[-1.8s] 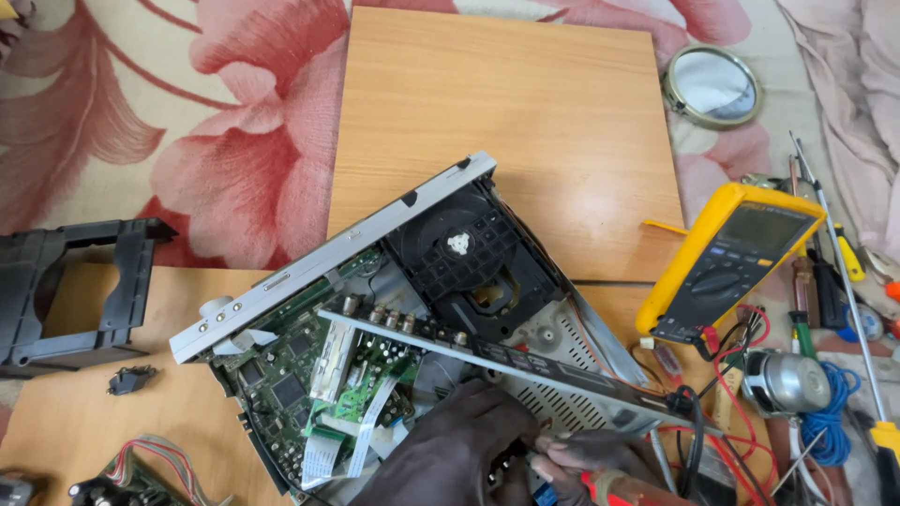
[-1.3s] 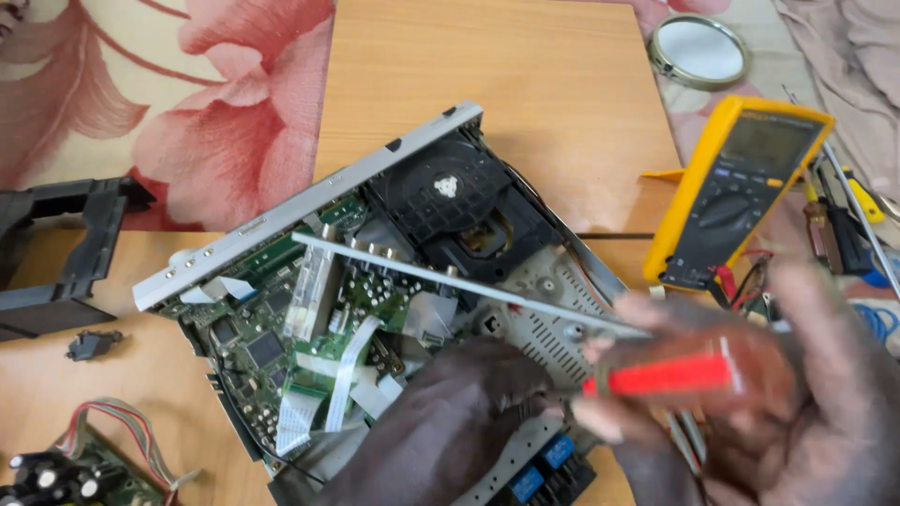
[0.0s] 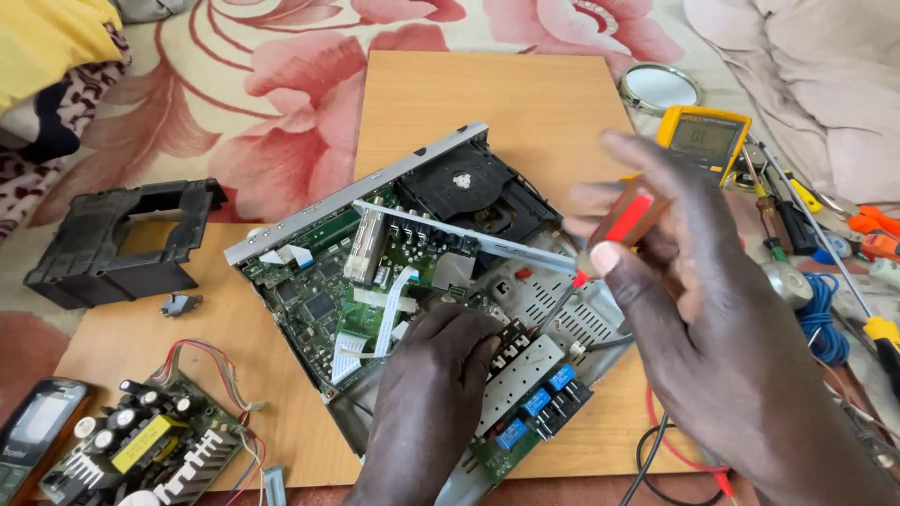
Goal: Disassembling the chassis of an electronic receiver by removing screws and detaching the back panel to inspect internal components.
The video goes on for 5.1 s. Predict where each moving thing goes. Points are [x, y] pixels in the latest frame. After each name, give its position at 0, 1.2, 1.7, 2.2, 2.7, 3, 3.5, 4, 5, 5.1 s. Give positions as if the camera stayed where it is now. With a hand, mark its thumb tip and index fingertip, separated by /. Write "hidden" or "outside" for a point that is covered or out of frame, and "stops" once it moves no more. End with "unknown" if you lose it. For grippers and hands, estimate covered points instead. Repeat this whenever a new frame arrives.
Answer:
red-handled screwdriver: [591, 264] [611, 265] [606, 265] [599, 266] [665, 252] [601, 303] [588, 333] [563, 313] [611, 344] [611, 344]
left hand: [491, 338]/[501, 330] [496, 339]/[498, 326] [493, 339]/[498, 326] [495, 339]/[500, 329] [376, 296]/[375, 305] [312, 267]/[321, 298] [318, 266]/[328, 297] [295, 267]/[312, 298] [362, 282]/[352, 285] [370, 285]/[348, 275]
right hand: [598, 253]/[609, 149] [592, 255]/[618, 141] [583, 255]/[606, 174] [577, 254]/[604, 164] [609, 249]/[629, 167] [571, 296]/[577, 281] [572, 342]/[571, 301] [567, 321]/[571, 306] [680, 250]/[685, 252] [667, 258]/[676, 259]

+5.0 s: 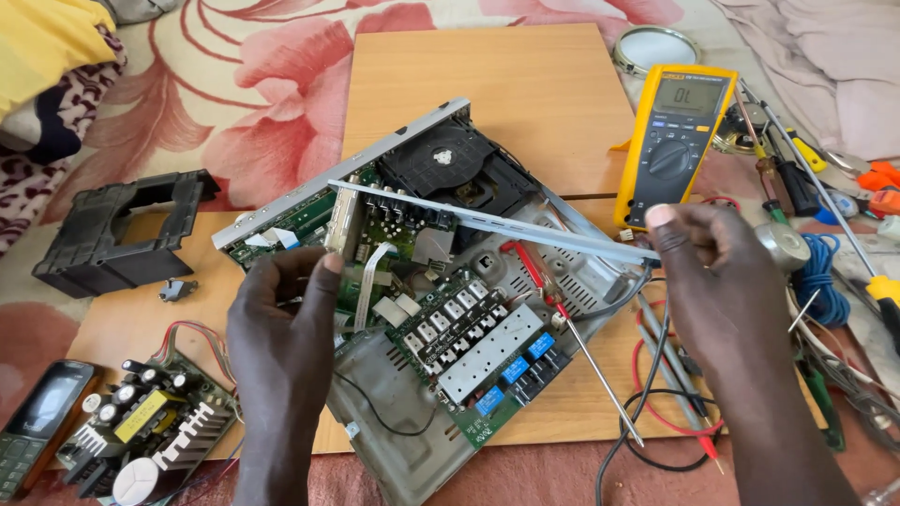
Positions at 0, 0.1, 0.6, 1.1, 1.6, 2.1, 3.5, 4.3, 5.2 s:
red-handled screwdriver: [557, 306] [557, 306] [557, 306] [557, 306] [557, 306] [557, 306] [664, 254] hidden [625, 261]
black receiver back panel with connectors: [492, 222] [490, 224] [498, 222] [489, 219] [480, 243] [464, 243] [462, 222] [465, 215] [459, 211]
left hand: [334, 259]/[327, 263] [342, 261]/[324, 254] [337, 256]/[333, 243] [313, 241]/[328, 239] [250, 235]/[294, 299] [242, 235]/[311, 208] [193, 244]/[278, 206] [182, 249]/[272, 204] [170, 251]/[240, 217]
right hand: [655, 213]/[666, 217] [643, 223]/[658, 225] [679, 211]/[654, 278] [679, 210]/[657, 233] [710, 200]/[681, 202] [632, 280]/[632, 285] [724, 284]/[711, 269] [527, 271]/[486, 248] [625, 276]/[627, 263]

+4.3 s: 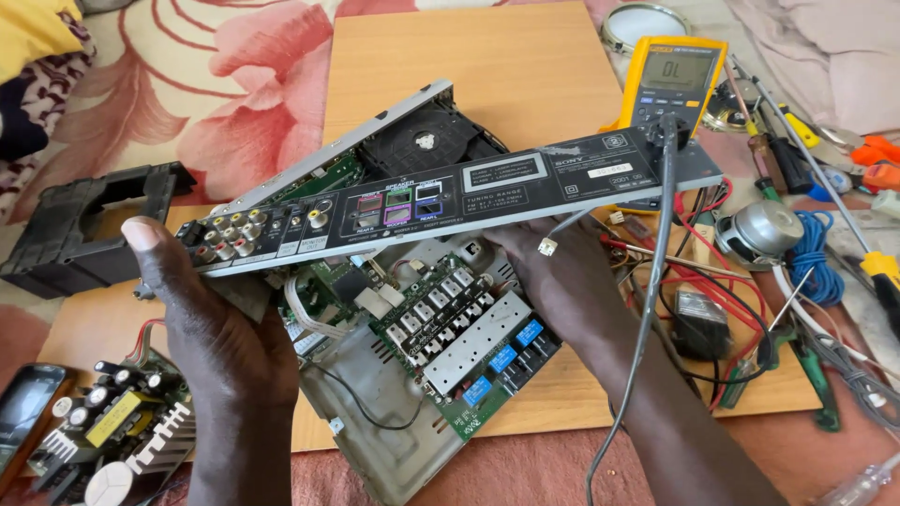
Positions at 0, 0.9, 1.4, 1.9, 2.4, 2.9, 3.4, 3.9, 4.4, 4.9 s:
red-handled screwdriver: hidden [617, 242] [629, 216] [664, 211] [593, 250] [523, 265] [493, 257] [384, 320] [366, 342] [366, 342]
black receiver back panel with connectors: [450, 200] [445, 195] [440, 191] [440, 194] [429, 186] [430, 187] [432, 189] [429, 186] [421, 171] [418, 171]
left hand: [136, 238]/[240, 190] [125, 241]/[208, 204] [122, 239]/[195, 196] [124, 240]/[195, 179] [112, 240]/[179, 177] [115, 239]/[184, 175] [118, 240]/[188, 176] [107, 239]/[181, 172] stops
right hand: [517, 256]/[474, 233] [618, 258]/[620, 245] [612, 260]/[620, 225] [634, 242]/[640, 248] [595, 257]/[594, 277] [538, 279]/[536, 276] [503, 271]/[497, 265] [408, 358]/[403, 359] [423, 332]/[417, 329] [741, 232]/[727, 242]

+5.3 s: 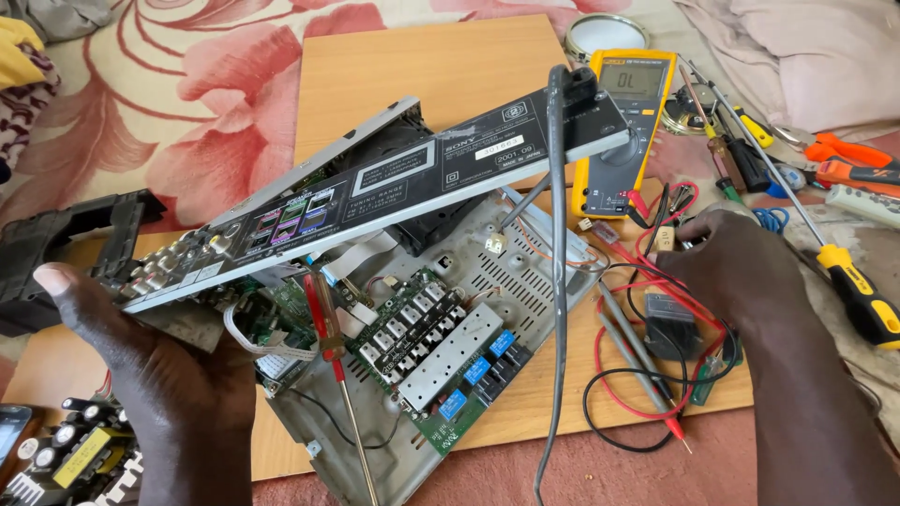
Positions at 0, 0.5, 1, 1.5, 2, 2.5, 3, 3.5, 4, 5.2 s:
paintbrush with green-tipped wooden handle: [665, 256] [762, 169] [591, 173] [543, 191] [524, 206] [519, 257] [557, 216] [570, 255] [576, 225] [599, 245]
right hand: [651, 258]/[674, 245] [753, 141]/[786, 179] [586, 170]/[603, 186] [548, 205]/[578, 196] [532, 207]/[568, 221] [551, 206]/[580, 217] [569, 207]/[606, 214] [574, 231]/[583, 216] [569, 202]/[585, 203] [565, 257]/[571, 258]

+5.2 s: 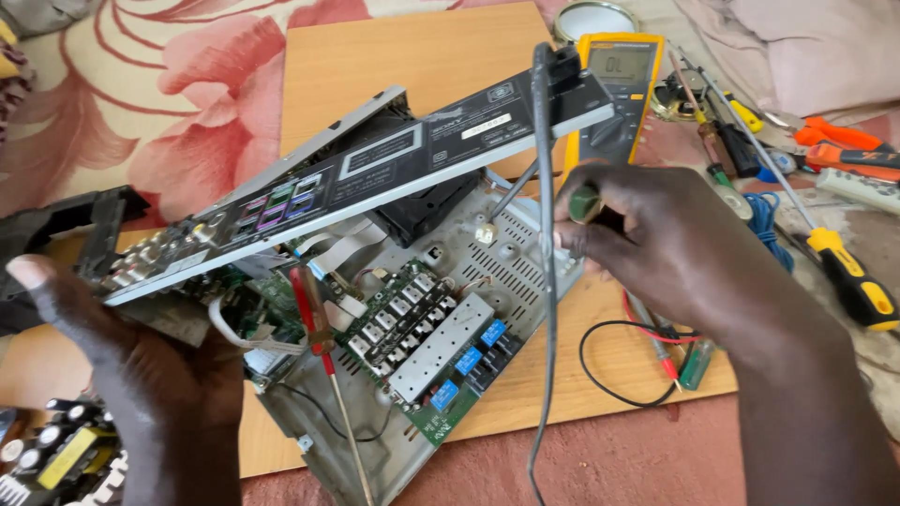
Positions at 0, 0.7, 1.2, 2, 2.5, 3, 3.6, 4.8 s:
paintbrush with green-tipped wooden handle: [584, 214] [587, 177] [572, 206] [520, 206] [528, 202] [528, 197] [529, 200] [493, 205]
left hand: [26, 269]/[119, 196] [20, 277]/[118, 191] [25, 273]/[123, 190] [21, 276]/[120, 196] [21, 270]/[121, 193] [31, 281]/[125, 197] [41, 277]/[130, 200] [44, 278]/[139, 205]
right hand: [557, 243]/[563, 243] [560, 179]/[570, 168] [559, 207]/[559, 229] [506, 206]/[519, 212] [519, 204]/[527, 199] [521, 197]/[526, 186] [514, 202]/[514, 201] [499, 212]/[493, 206]

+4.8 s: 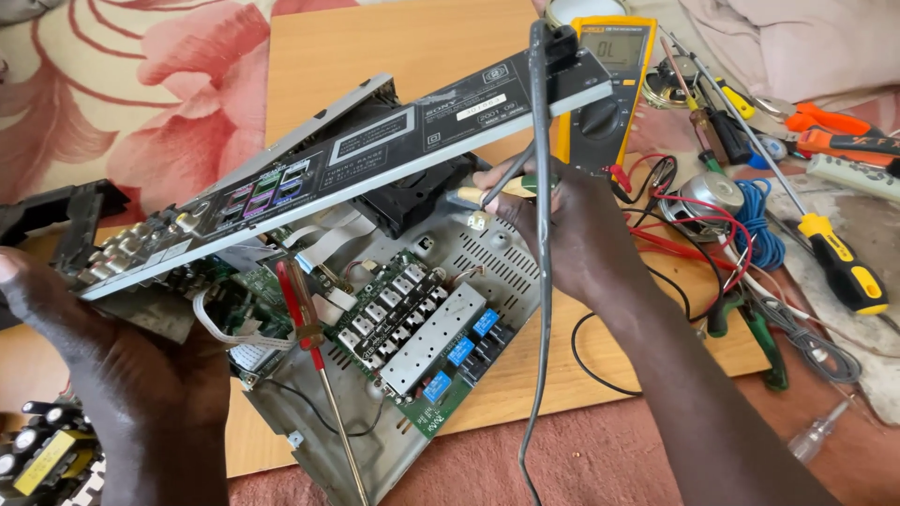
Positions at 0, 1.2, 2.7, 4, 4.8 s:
paintbrush with green-tipped wooden handle: [485, 194] [607, 149] [578, 183] [580, 142] [536, 180]
left hand: [7, 270]/[113, 195] outside/[97, 183] outside/[100, 193] stops
right hand: [491, 201]/[485, 195] [564, 147]/[618, 168] [559, 201]/[562, 182] [560, 155]/[586, 185] [519, 175]/[541, 221]

